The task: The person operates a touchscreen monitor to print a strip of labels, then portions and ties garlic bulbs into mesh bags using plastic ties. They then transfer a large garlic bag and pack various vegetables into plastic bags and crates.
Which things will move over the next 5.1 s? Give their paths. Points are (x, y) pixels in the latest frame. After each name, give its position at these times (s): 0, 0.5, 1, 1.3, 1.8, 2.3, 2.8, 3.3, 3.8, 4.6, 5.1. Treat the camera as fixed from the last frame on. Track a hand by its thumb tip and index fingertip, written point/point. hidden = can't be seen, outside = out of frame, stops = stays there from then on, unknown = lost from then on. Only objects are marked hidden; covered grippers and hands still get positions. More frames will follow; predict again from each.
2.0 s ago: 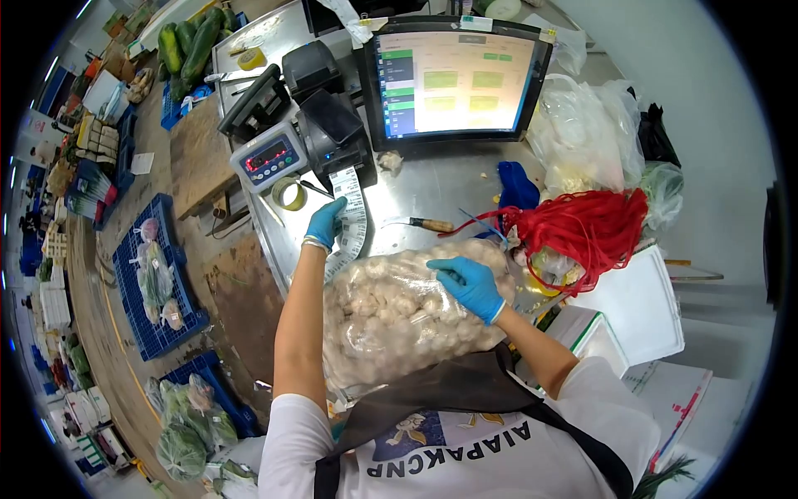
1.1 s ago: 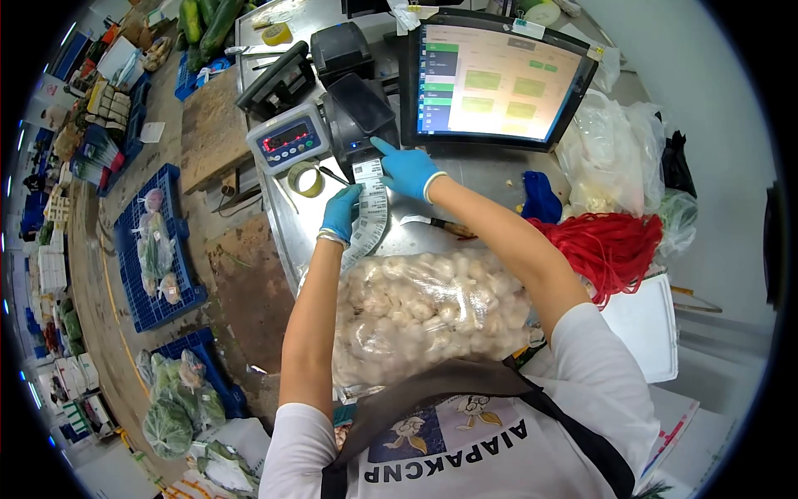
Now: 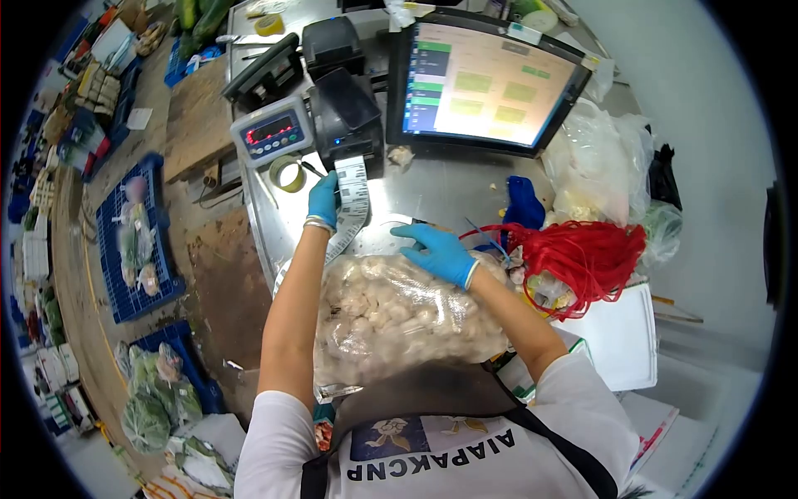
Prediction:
white printed label strip: (347, 228) (316, 251) (320, 249) (323, 247) (326, 246) (325, 247) (284, 294) (202, 447) (194, 464) (104, 376) (72, 330)
left hand: (333, 172)/(343, 175) (341, 172)/(346, 175) (340, 175)/(344, 177) (341, 174)/(345, 177) (342, 174)/(343, 178) (349, 176)/(348, 181) (323, 216)/(321, 211) outside/(156, 461) (238, 492)/(238, 482) (125, 430)/(130, 428) (82, 387)/(86, 384)
right hand: (404, 251)/(397, 232) (391, 246)/(383, 226) (394, 252)/(384, 234) (397, 252)/(387, 235) (394, 249)/(389, 234) (393, 253)/(386, 236) (395, 251)/(394, 201) (238, 439)/(227, 431) (148, 433)/(148, 426) (69, 276)/(71, 272) (46, 215)/(48, 212)

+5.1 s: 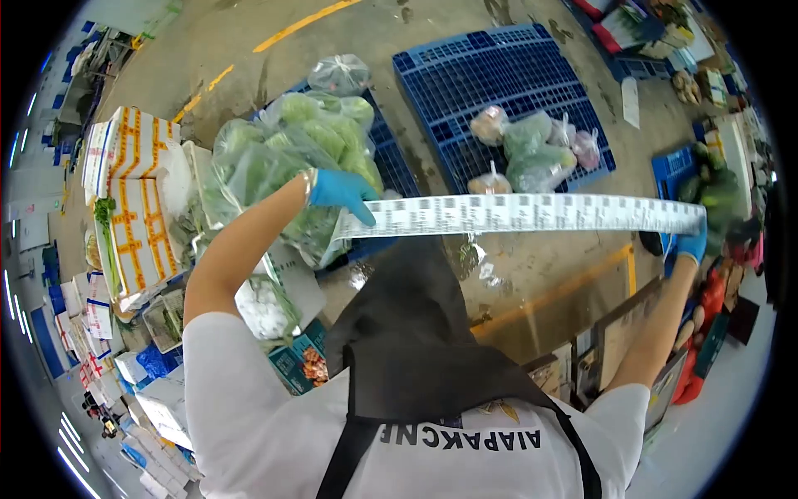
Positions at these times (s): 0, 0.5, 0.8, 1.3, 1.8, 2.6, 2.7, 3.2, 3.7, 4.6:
white printed label strip: (524, 212) (515, 64) outside outside outside outside outside outside hidden hidden
left hand: (372, 227)/(376, 219) (336, 28)/(335, 35) outside outside outside outside outside outside outside outside
right hand: (701, 215)/(697, 203) (722, 155)/(715, 147) (662, 49)/(652, 43) outside outside outside outside unknown

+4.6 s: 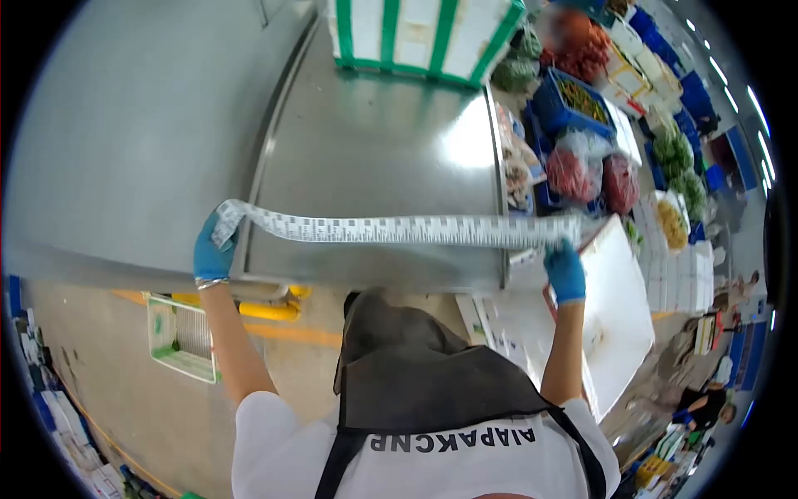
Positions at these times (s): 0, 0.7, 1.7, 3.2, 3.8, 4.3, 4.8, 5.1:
white printed label strip: (399, 230) (355, 242) (362, 226) hidden hidden hidden hidden hidden
left hand: (213, 219)/(221, 208) (227, 197)/(223, 194) (314, 249)/(313, 215) outside outside outside outside outside
right hand: (564, 246)/(558, 242) (536, 269)/(536, 271) (514, 264)/(509, 262) outside outside outside outside outside

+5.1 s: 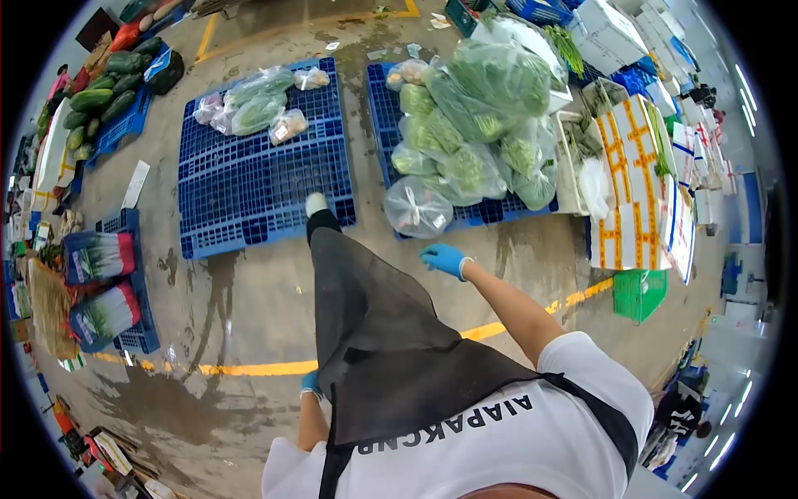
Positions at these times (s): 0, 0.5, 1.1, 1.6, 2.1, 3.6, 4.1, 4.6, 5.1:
left hand: (324, 369)/(325, 373) (214, 122)/(220, 126) outside/(335, 4) outside outside outside outside outside outside
right hand: (428, 257)/(425, 256) (443, 220)/(441, 224) (468, 40)/(462, 45) (458, 43)/(452, 46) outside outside outside outside outside

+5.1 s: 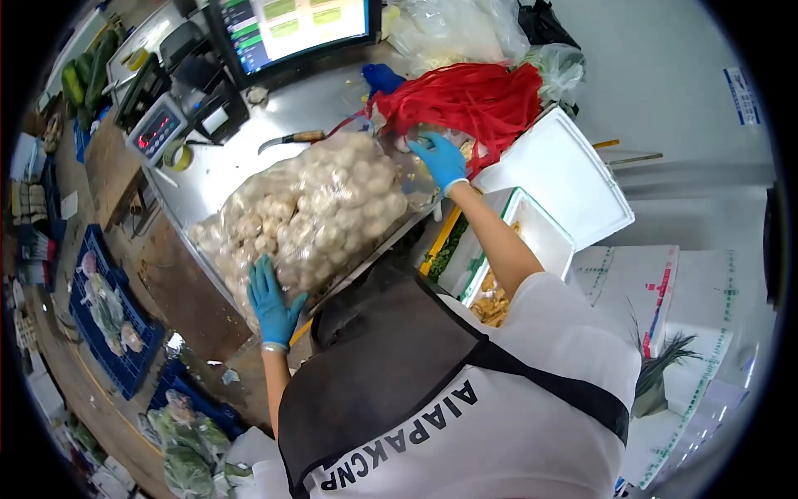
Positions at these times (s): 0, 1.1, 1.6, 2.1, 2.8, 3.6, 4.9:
single red mesh bag: hidden hidden hidden (251, 199) (268, 143) (131, 365) (207, 234)
left hand: (305, 293)/(266, 260) (412, 133)/(414, 116) (406, 107)/(395, 68) (156, 243)/(176, 226) (172, 200)/(197, 183) (115, 427)/(116, 416) (227, 233)/(227, 222)
right hand: (413, 148)/(425, 137) (501, 81)/(504, 77) (412, 60)/(407, 52) (238, 41)/(248, 22) (379, 126)/(357, 72) (433, 116)/(425, 81) (241, 56)/(248, 38)

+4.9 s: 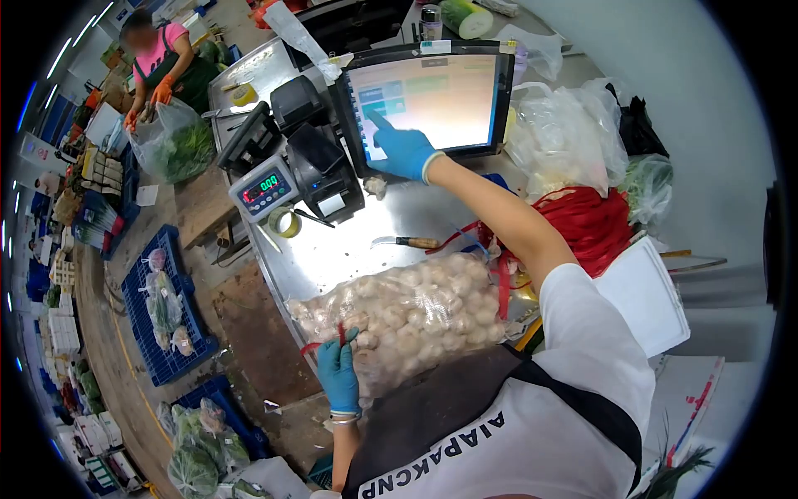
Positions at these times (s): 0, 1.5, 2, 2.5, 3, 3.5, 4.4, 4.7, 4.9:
single red mesh bag: (327, 341) (334, 334) (333, 350) (305, 371) (317, 379) (319, 352) (342, 333) (379, 318) (362, 325)
left hand: (346, 345)/(348, 335) (326, 340)/(330, 333) (329, 357)/(335, 359) (272, 367)/(272, 359) (293, 376)/(295, 370) (316, 364)/(313, 358) (332, 341)/(332, 334) (358, 327)/(359, 322) (346, 337)/(342, 329)
right hand: (375, 163)/(382, 141) (352, 326)/(356, 325) (348, 350)/(346, 343) (362, 368)/(361, 354) (377, 255)/(380, 237) (366, 128)/(386, 119) (463, 99)/(473, 102) (403, 285)/(378, 264) (375, 325)/(370, 323)

